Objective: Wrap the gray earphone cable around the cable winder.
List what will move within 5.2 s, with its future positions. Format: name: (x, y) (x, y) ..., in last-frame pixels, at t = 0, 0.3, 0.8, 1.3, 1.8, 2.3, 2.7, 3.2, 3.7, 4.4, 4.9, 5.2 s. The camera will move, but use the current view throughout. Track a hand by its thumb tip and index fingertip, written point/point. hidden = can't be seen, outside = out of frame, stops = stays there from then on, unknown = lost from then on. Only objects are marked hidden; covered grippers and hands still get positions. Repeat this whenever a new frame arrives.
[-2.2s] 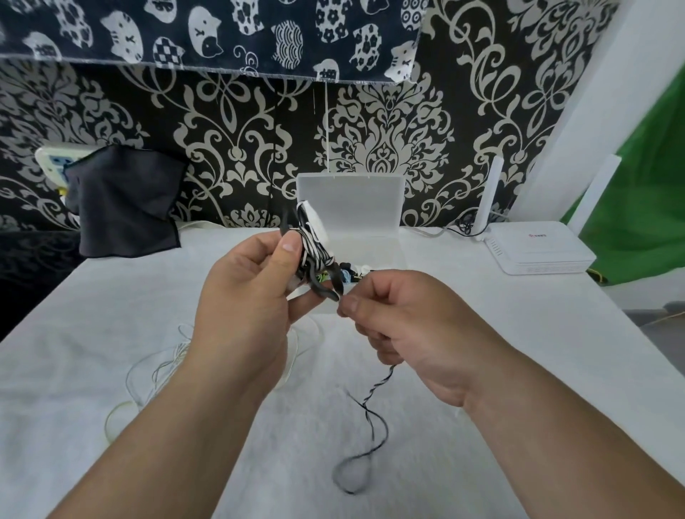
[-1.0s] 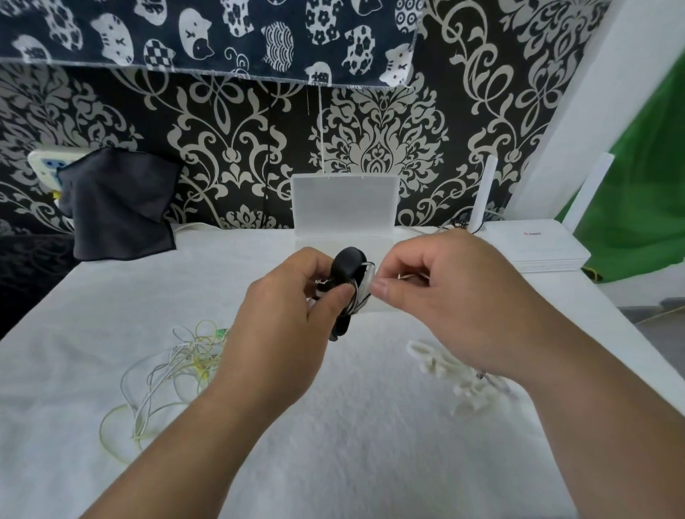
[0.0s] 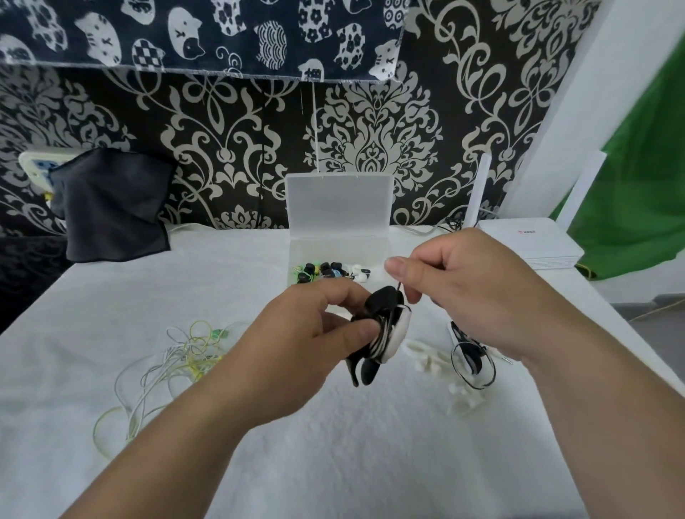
black and white cable winder: (379, 334) (384, 311) (331, 274) (311, 258) (306, 226) (293, 254) (288, 240) (307, 276) (361, 328) (392, 334) (302, 257) (296, 252)
gray earphone cable: (385, 332) (385, 312) (331, 279) (315, 264) (311, 234) (297, 261) (294, 248) (315, 281) (371, 323) (393, 335) (303, 262) (299, 257)
left hand: (374, 320)/(383, 320) (384, 302)/(383, 289) (313, 253)/(351, 261) (288, 237)/(322, 244) (284, 199)/(324, 206) (267, 231)/(292, 234) (265, 220)/(291, 225) (305, 260)/(306, 257) (361, 313)/(366, 308) (384, 313)/(394, 313) (281, 236)/(310, 240) (272, 231)/(296, 236)
right hand: (385, 260)/(416, 307) (369, 267)/(408, 317) (357, 271)/(370, 302) (344, 283)/(329, 304) (338, 259)/(330, 294) (324, 314)/(322, 324) (338, 272)/(338, 317) (395, 241)/(380, 287) (398, 245)/(401, 266) (379, 264)/(396, 322) (348, 301)/(343, 317) (328, 298)/(318, 341)

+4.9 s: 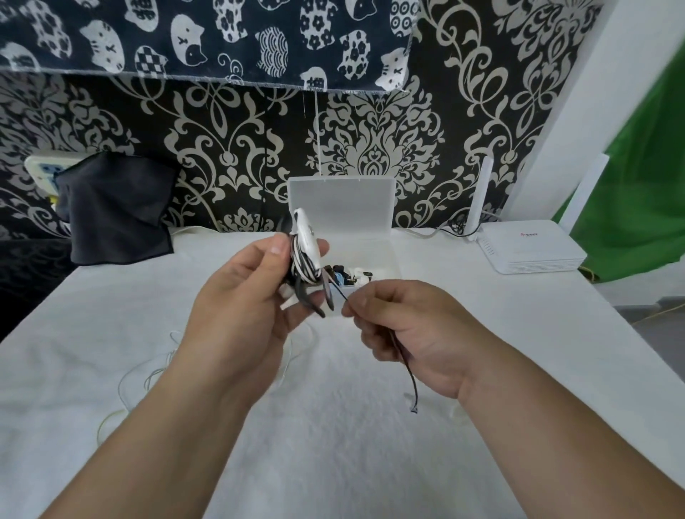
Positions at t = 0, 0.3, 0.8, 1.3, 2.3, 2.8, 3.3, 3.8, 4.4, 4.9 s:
black and white cable winder: (305, 261) (299, 257) (329, 294) (365, 321) (302, 285) (339, 303) (352, 305) (351, 314) (331, 309) (334, 291)
gray earphone cable: (306, 266) (302, 261) (335, 304) (367, 318) (307, 284) (355, 300) (367, 308) (364, 310) (330, 307) (328, 287)
left hand: (284, 240)/(313, 244) (275, 236)/(299, 240) (330, 288)/(329, 285) (363, 306)/(370, 303) (286, 262)/(290, 274) (352, 308)/(354, 287) (357, 330)/(368, 288) (356, 333)/(368, 299) (349, 317)/(355, 299) (357, 304)/(344, 268)
right hand: (350, 305)/(346, 321) (330, 303)/(320, 346) (343, 299)/(349, 341) (402, 242)/(395, 266) (347, 324)/(343, 357) (372, 275)/(376, 307) (382, 276)/(383, 285) (381, 278)/(370, 278) (339, 304)/(323, 302) (351, 289)/(341, 282)

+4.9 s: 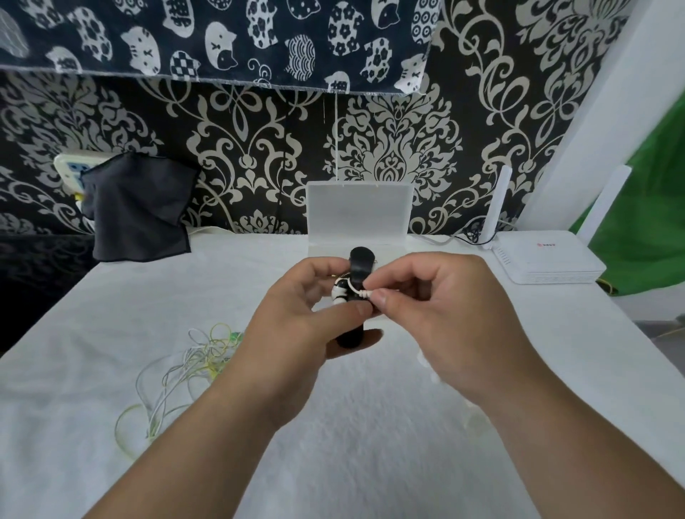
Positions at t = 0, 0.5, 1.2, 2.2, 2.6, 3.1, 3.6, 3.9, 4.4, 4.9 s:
black and white cable winder: (354, 295) (359, 297) (364, 298) (358, 293) (359, 290) (360, 294) (360, 295) (361, 294) (346, 340) (354, 290)
gray earphone cable: (349, 291) (359, 292) (365, 295) (356, 293) (358, 292) (360, 293) (360, 293) (361, 294) (352, 340) (349, 289)
left hand: (377, 310)/(364, 274) (351, 288)/(366, 272) (355, 293)/(378, 271) (360, 312)/(382, 272) (360, 307)/(383, 270) (359, 307)/(384, 273) (349, 306)/(378, 269) (353, 310)/(383, 269) (336, 346)/(358, 315) (329, 277)/(335, 274)
right hand: (371, 294)/(362, 287) (370, 293)/(366, 287) (381, 293)/(378, 292) (372, 297)/(363, 295) (372, 297)/(363, 293) (372, 299)/(362, 296) (371, 296)/(364, 293) (373, 299)/(366, 294) (356, 343)/(355, 339) (344, 296)/(361, 284)

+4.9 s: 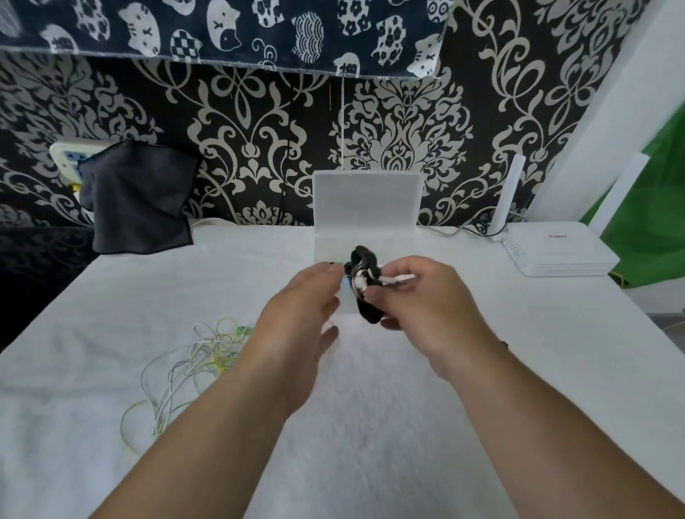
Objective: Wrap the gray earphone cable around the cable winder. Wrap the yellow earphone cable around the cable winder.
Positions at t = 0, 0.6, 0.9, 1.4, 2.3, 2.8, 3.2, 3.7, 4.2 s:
black and white cable winder: (365, 284) (381, 277) (388, 274) (399, 269) stops
gray earphone cable: (362, 282) (380, 279) (388, 277) (400, 275) stops
yellow and green earphones: (209, 364) (209, 364) (209, 364) (209, 364) (279, 364) (331, 282) (435, 383) (519, 330) (506, 315)
white earphones: (184, 375) (184, 375) (184, 375) (184, 375) (257, 378) (286, 350) (282, 381) stops
left hand: (340, 270)/(346, 266) (291, 279)/(292, 263) (270, 269)/(269, 254) (263, 280)/(269, 266) (288, 289)/(292, 298) (198, 273)/(193, 278) (345, 338)/(356, 277) (250, 255)/(270, 272) (387, 330)/(387, 410)
right hand: (356, 290)/(372, 277) (395, 263)/(392, 252) (397, 265)/(401, 276) (316, 351)/(294, 342) (290, 382)/(289, 389) (439, 273)/(455, 285) (422, 265)/(433, 277) (502, 238)/(529, 256) (528, 227)/(530, 237)

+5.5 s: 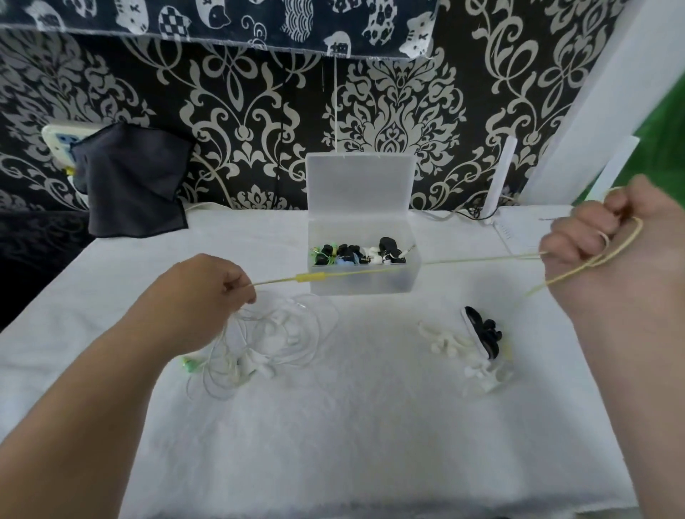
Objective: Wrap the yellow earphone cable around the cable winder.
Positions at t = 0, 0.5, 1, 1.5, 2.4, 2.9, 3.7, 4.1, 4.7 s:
yellow and green earphones: (428, 263) (374, 322) (499, 238) (523, 215) (513, 196) (485, 230) (409, 320) (424, 307) (433, 364)
white earphones: (273, 340) (298, 360) (318, 328) (302, 349) (298, 358) (306, 382) stops
left hand: (253, 285)/(257, 303) (341, 290)/(349, 299) (196, 292)/(225, 301) (208, 316)/(219, 260) (303, 283)/(315, 304) (274, 270)/(298, 280) (350, 281)/(370, 283) (364, 273)/(375, 289) (378, 251)/(376, 296)
right hand: (590, 192)/(621, 210) (354, 289)/(366, 321) (524, 203)/(550, 225) (576, 168)/(588, 201) (595, 141)/(593, 181) (507, 174)/(522, 215) (407, 242)/(393, 269) (426, 262)/(422, 244) (469, 348)/(424, 338)

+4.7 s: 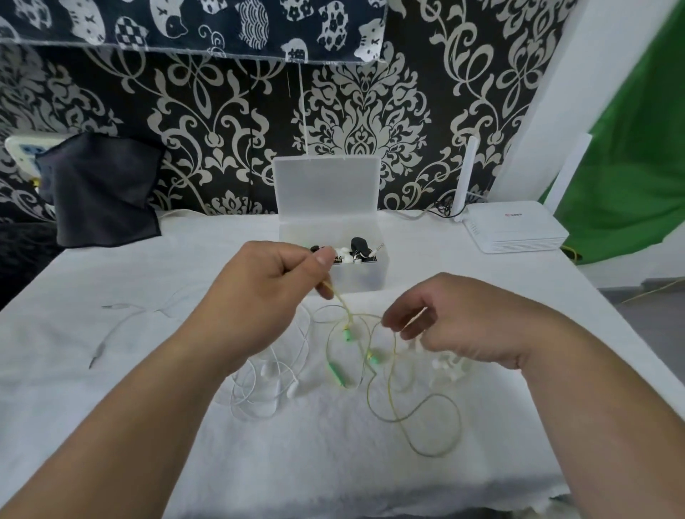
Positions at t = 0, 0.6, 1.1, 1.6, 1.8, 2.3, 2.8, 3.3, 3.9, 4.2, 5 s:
yellow and green earphones: (375, 353) (354, 362) (352, 382) (359, 375) (357, 368) (363, 361) (339, 321) (357, 290) (336, 304) (335, 319) (337, 298)
white cable winder: (420, 345) (407, 315) (331, 298) (267, 273) (302, 326) (303, 305) (268, 280) (256, 281) (194, 237) (260, 260) (238, 251)
left hand: (331, 249)/(332, 293) (304, 327)/(309, 342) (371, 302)/(365, 279) (306, 282)/(290, 291) (315, 340)/(328, 353) (326, 322)/(353, 303) (293, 285)/(328, 277) (298, 294)/(296, 307) (238, 217)/(251, 239) (322, 271)/(317, 291) (279, 247)/(289, 268)
right hand: (428, 340)/(385, 332) (399, 333)/(415, 326) (340, 273)/(346, 297) (396, 341)/(398, 344) (400, 306)/(374, 307) (340, 288)/(345, 314) (378, 263)/(367, 224) (447, 202)/(439, 215) (469, 250)/(460, 236) (366, 281)/(336, 237) (347, 265)/(343, 290)

